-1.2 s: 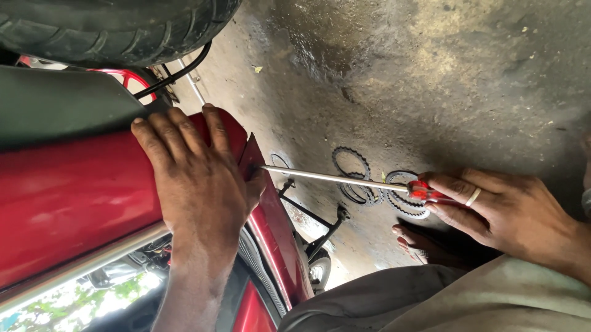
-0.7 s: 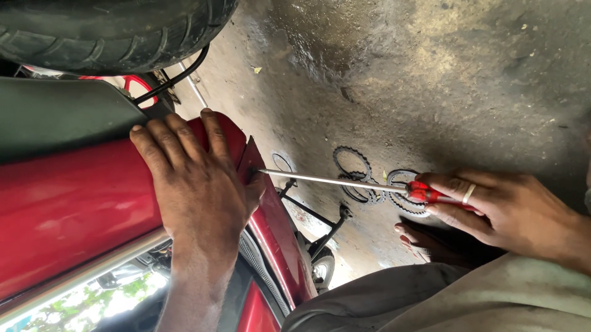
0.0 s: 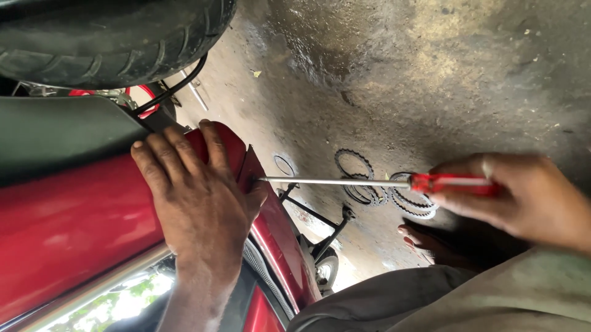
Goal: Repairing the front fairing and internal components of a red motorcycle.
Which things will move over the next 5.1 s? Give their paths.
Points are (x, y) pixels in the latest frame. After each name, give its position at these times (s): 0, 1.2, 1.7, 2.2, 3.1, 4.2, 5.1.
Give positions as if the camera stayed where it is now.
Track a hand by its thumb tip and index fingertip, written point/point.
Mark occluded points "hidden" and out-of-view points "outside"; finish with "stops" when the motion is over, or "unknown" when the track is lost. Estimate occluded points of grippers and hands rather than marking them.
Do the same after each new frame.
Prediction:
left hand: (268, 183)/(200, 120) (265, 191)/(204, 131) (267, 189)/(204, 129) (265, 191)/(204, 124) (267, 191)/(203, 124) (261, 189)/(203, 125) (258, 190)/(199, 123)
right hand: (447, 199)/(445, 185) (457, 184)/(446, 169) (459, 184)/(456, 181) (458, 181)/(459, 182) (451, 183)/(456, 152) unknown

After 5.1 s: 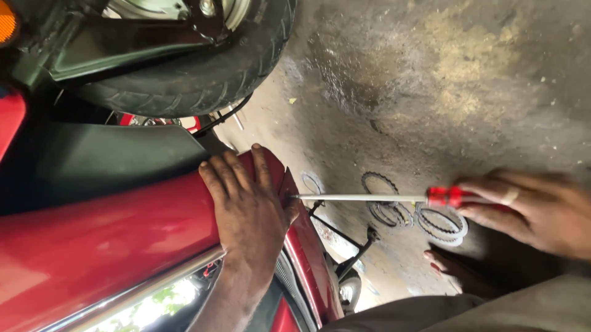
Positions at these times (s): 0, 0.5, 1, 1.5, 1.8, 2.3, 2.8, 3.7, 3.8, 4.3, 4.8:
red-handled screwdriver: (411, 198) (406, 195) (402, 189) (401, 189) (425, 196) (247, 315) outside (282, 287) (318, 265) (373, 191) (309, 229)
left hand: (298, 200)/(252, 141) (295, 222)/(255, 141) (280, 211)/(257, 142) (274, 209)/(256, 147) (291, 249)/(274, 204) outside/(234, 323) outside (289, 328)/(290, 303) (308, 301)/(316, 276) (343, 223)/(351, 206) (298, 257)/(307, 237)
right hand: (470, 208)/(463, 186) (462, 208)/(445, 184) (451, 210)/(436, 188) (441, 199)/(431, 190) (476, 225)/(450, 195) outside/(260, 323) outside (300, 291)/(290, 279) (335, 261)/(325, 249) (405, 183)/(381, 181) (331, 213)/(302, 220)

